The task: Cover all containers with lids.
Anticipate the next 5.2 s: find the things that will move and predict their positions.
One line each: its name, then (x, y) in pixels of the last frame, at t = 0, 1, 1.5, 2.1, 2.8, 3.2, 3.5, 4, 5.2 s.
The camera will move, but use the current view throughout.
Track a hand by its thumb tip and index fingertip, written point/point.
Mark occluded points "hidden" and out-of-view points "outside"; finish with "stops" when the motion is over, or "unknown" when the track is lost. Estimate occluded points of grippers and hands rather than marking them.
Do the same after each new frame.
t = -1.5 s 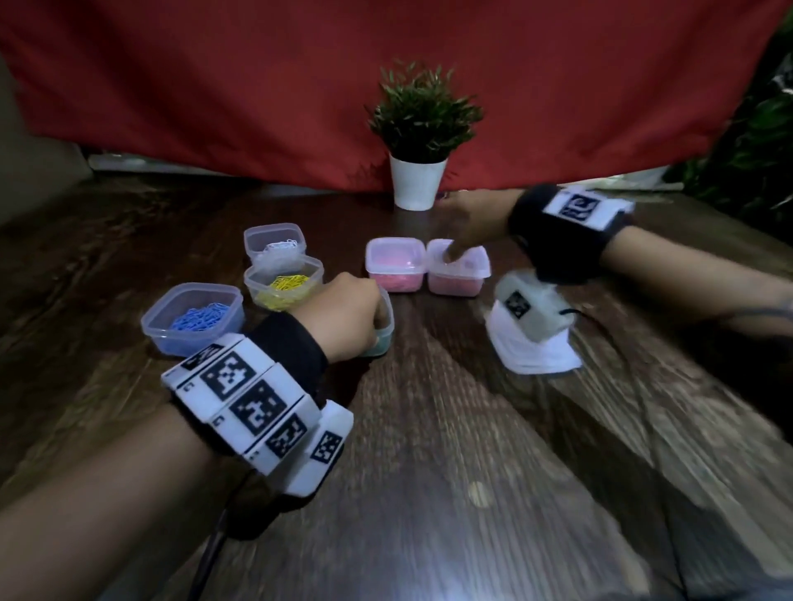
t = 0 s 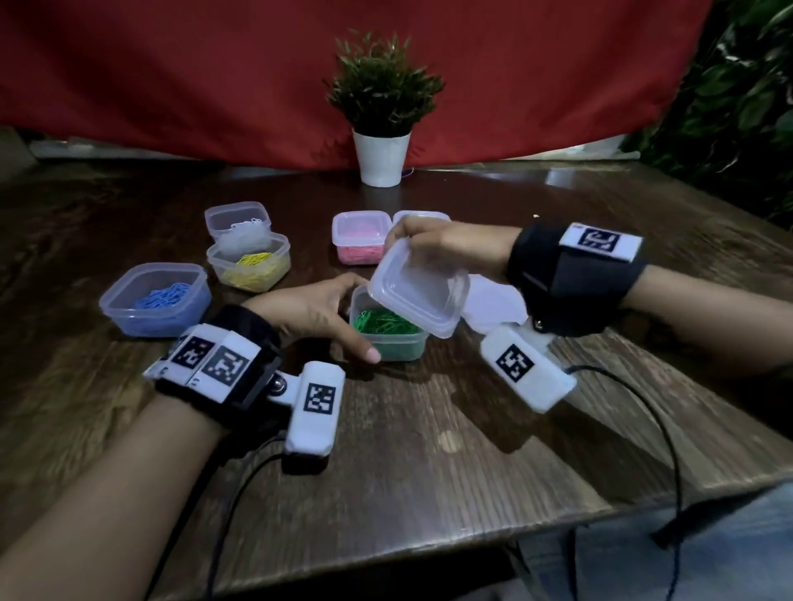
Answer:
clear container of green paper clips: (389, 332) (394, 332) (393, 333) (313, 211) (301, 246) stops
translucent square lid: (419, 288) (389, 304) (386, 308) (309, 184) (296, 225) (304, 226) stops
clear container of red paper clips: (421, 228) (421, 228) (421, 228) (421, 228) (421, 228) (421, 228) (421, 228) (426, 242) (393, 347)
translucent square lid: (421, 218) (421, 218) (421, 218) (421, 218) (421, 218) (421, 218) (421, 218) (426, 225) (383, 306)
clear container of yellow paper clips: (249, 261) (249, 261) (249, 261) (269, 255) (253, 292) (237, 284) stops
red paper clip: hidden hidden hidden (284, 323) (284, 323) (288, 331) (290, 336) (294, 346) hidden
left hand: (383, 368)/(389, 298) (376, 290)/(374, 291) (378, 284)/(374, 299) (274, 270)/(264, 268) (235, 305)/(239, 298) (302, 351)/(299, 332) (289, 357)/(294, 344) (294, 349)/(289, 348) (382, 366)/(394, 307)
right hand: (388, 263)/(383, 258) (383, 338)/(365, 272) (363, 357)/(357, 295) (291, 214)/(304, 165) (291, 249)/(290, 198) (376, 227)/(367, 192) (395, 193)/(385, 184) (426, 260)/(414, 208) (389, 326)/(395, 316)

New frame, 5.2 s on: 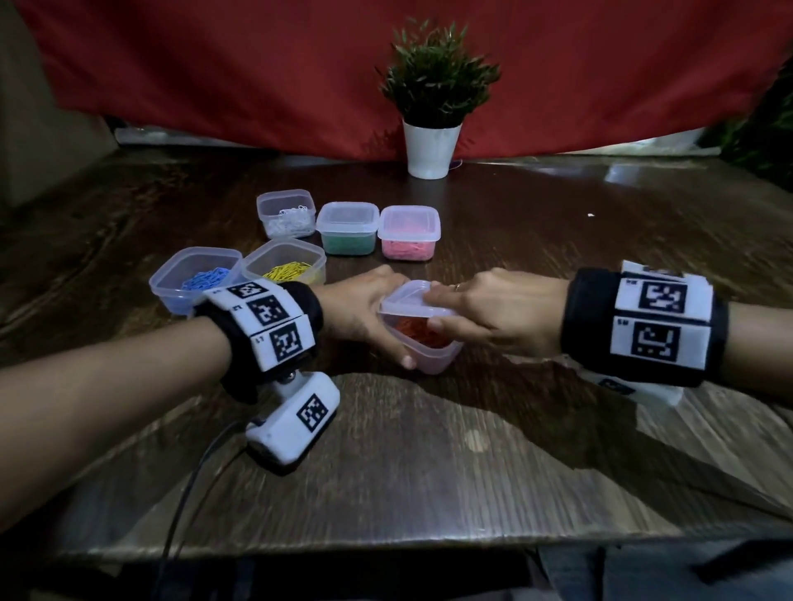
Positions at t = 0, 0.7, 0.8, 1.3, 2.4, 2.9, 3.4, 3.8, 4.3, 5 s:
clear container of red paper clips: (425, 341) (419, 356) (420, 356) (422, 342) (411, 359) (413, 367) (491, 237) (467, 242) stops
translucent square lid: (419, 300) (418, 317) (418, 317) (422, 278) (415, 327) (413, 336) (492, 215) (468, 221) stops
clear container of yellow paper clips: (285, 268) (285, 268) (285, 268) (285, 268) (285, 268) (285, 268) (285, 268) (300, 263) (339, 293) (425, 321)
translucent square lid: (531, 298) (531, 298) (531, 298) (531, 298) (531, 298) (531, 298) (531, 298) (531, 298) (530, 303) (433, 279)
left hand: (414, 359)/(430, 301) (419, 354)/(423, 353) (406, 351)/(420, 350) (399, 341)/(408, 330) (404, 329)/(407, 310) (404, 331)/(416, 310) (396, 250)/(392, 247) (335, 300)/(324, 267) (336, 296)/(333, 299) (422, 353)/(410, 256)
right hand: (423, 320)/(430, 310) (424, 348)/(422, 322) (425, 349)/(427, 323) (425, 281)/(436, 303) (415, 373)/(397, 308) (411, 373)/(393, 307) (496, 241)/(481, 191) (489, 245)/(476, 180) (523, 340)/(488, 263) (433, 281)/(415, 252)

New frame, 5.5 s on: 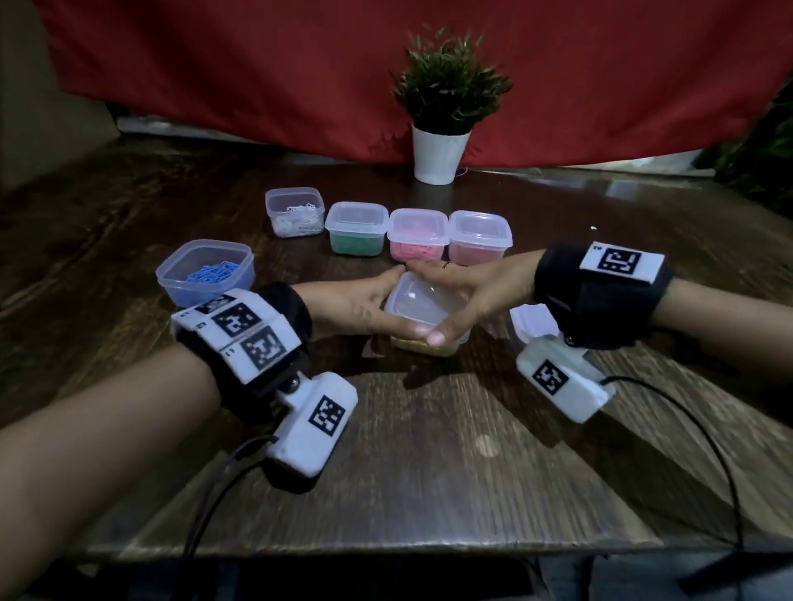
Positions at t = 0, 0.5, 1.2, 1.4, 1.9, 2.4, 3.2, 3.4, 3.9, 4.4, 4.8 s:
clear container of yellow paper clips: (428, 332) (419, 333) (410, 334) (369, 303) (353, 272) (359, 275) stops
translucent square lid: (428, 304) (418, 306) (408, 306) (366, 278) (353, 249) stops
clear container of blue paper clips: (207, 273) (207, 273) (207, 273) (207, 273) (207, 273) (222, 270) (436, 340) (447, 345) (445, 354) stops
translucent square lid: (533, 322) (533, 322) (533, 322) (533, 322) (533, 322) (536, 312) (524, 287) (499, 272) (448, 320) stops
left hand: (421, 339)/(439, 277) (401, 282)/(407, 294) (392, 273)/(390, 280) (345, 264)/(351, 267) (317, 232)/(331, 234) (247, 301)/(219, 276) (414, 364)/(423, 358) (426, 374)/(403, 301) (464, 353)/(440, 308) (433, 321)/(430, 304) (434, 317)/(432, 306)
right hand: (427, 341)/(414, 262) (415, 350)/(396, 264) (394, 338)/(389, 255) (361, 315)/(368, 257) (380, 267)/(370, 216) (549, 362)/(520, 282) (500, 314)/(504, 251) (503, 292)/(497, 238) (468, 354)/(456, 284) (460, 370)/(445, 291) (460, 371)/(461, 312)

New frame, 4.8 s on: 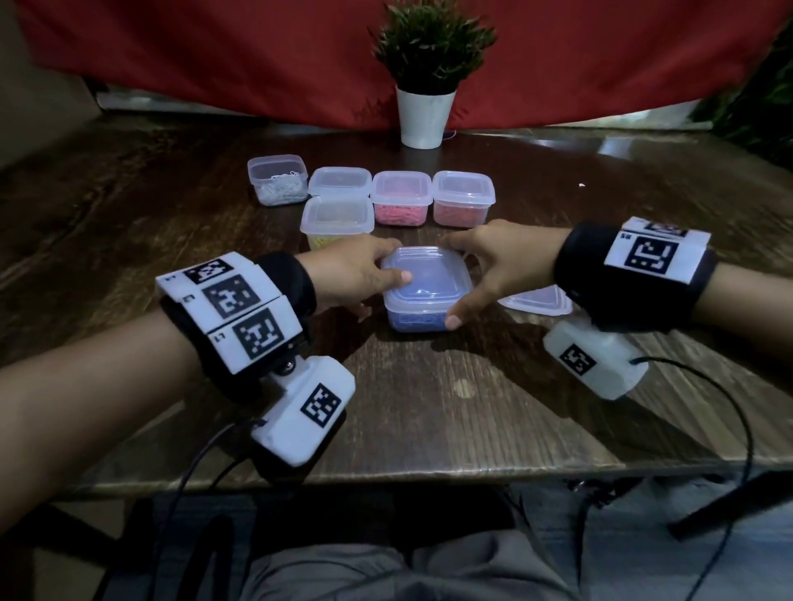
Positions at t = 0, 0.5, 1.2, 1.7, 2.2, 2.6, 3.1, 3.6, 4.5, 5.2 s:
clear container of blue paper clips: (425, 305) (420, 301) (413, 299) (399, 245) (393, 232) (401, 234) stops
translucent square lid: (425, 276) (421, 274) (414, 272) (400, 222) (394, 213) (400, 217) stops
clear container of white paper clips: (278, 180) (278, 180) (278, 180) (278, 180) (278, 180) (286, 178) (273, 142) (419, 297) (426, 319) (422, 315)
translucent square lid: (537, 300) (537, 300) (537, 300) (537, 300) (537, 300) (537, 300) (537, 300) (535, 286) (439, 277) (420, 283)
left hand: (413, 271)/(412, 263) (414, 264)/(411, 258) (404, 273)/(400, 235) (339, 244)/(354, 217) (315, 212)/(325, 192) (287, 194)/(288, 180) (255, 137)/(272, 141) (404, 292)/(403, 292) (417, 269)/(412, 231) (415, 271)/(408, 248)
right hand: (438, 320)/(441, 267) (418, 325)/(436, 263) (412, 324)/(428, 264) (398, 267)/(416, 222) (391, 260)/(414, 201) (425, 245)/(444, 195) (469, 254)/(484, 219) (514, 320)/(511, 256) (415, 267)/(412, 230) (415, 329)/(405, 246)

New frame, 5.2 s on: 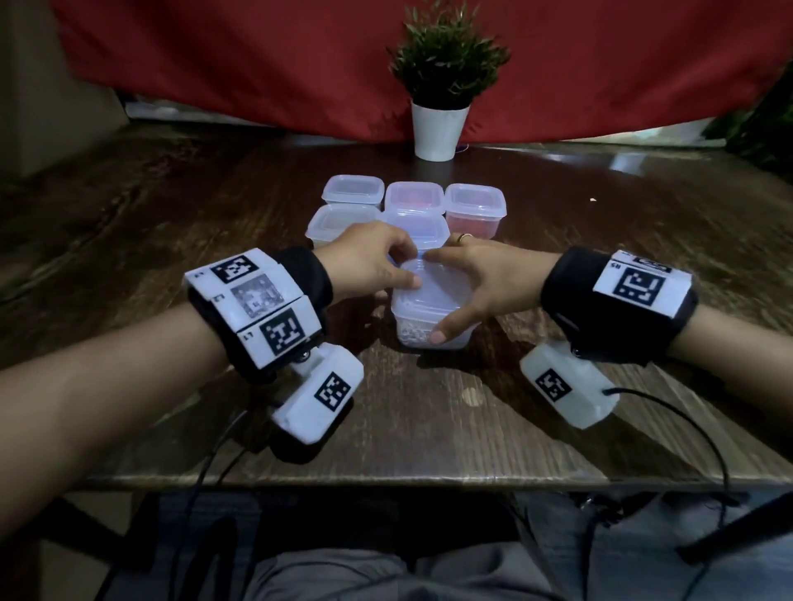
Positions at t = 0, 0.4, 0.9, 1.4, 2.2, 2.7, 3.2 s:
clear container of white paper clips: (432, 323) (429, 327) (422, 330) (510, 271) (483, 256) (480, 262) (471, 256)
translucent square lid: (432, 292) (429, 298) (422, 311) (506, 251) (485, 235) (483, 242) (472, 236)
left hand: (427, 280)/(420, 258) (422, 284)/(408, 262) (417, 283)/(410, 260) (399, 261)/(407, 221) (421, 250)/(408, 200) (416, 229)/(396, 191) (405, 236)/(393, 202)
right hand: (426, 337)/(417, 255) (433, 348)/(412, 251) (398, 357)/(407, 258) (504, 288)/(497, 223) (458, 255)/(449, 199) (475, 245)/(487, 204) (481, 264)/(476, 215)

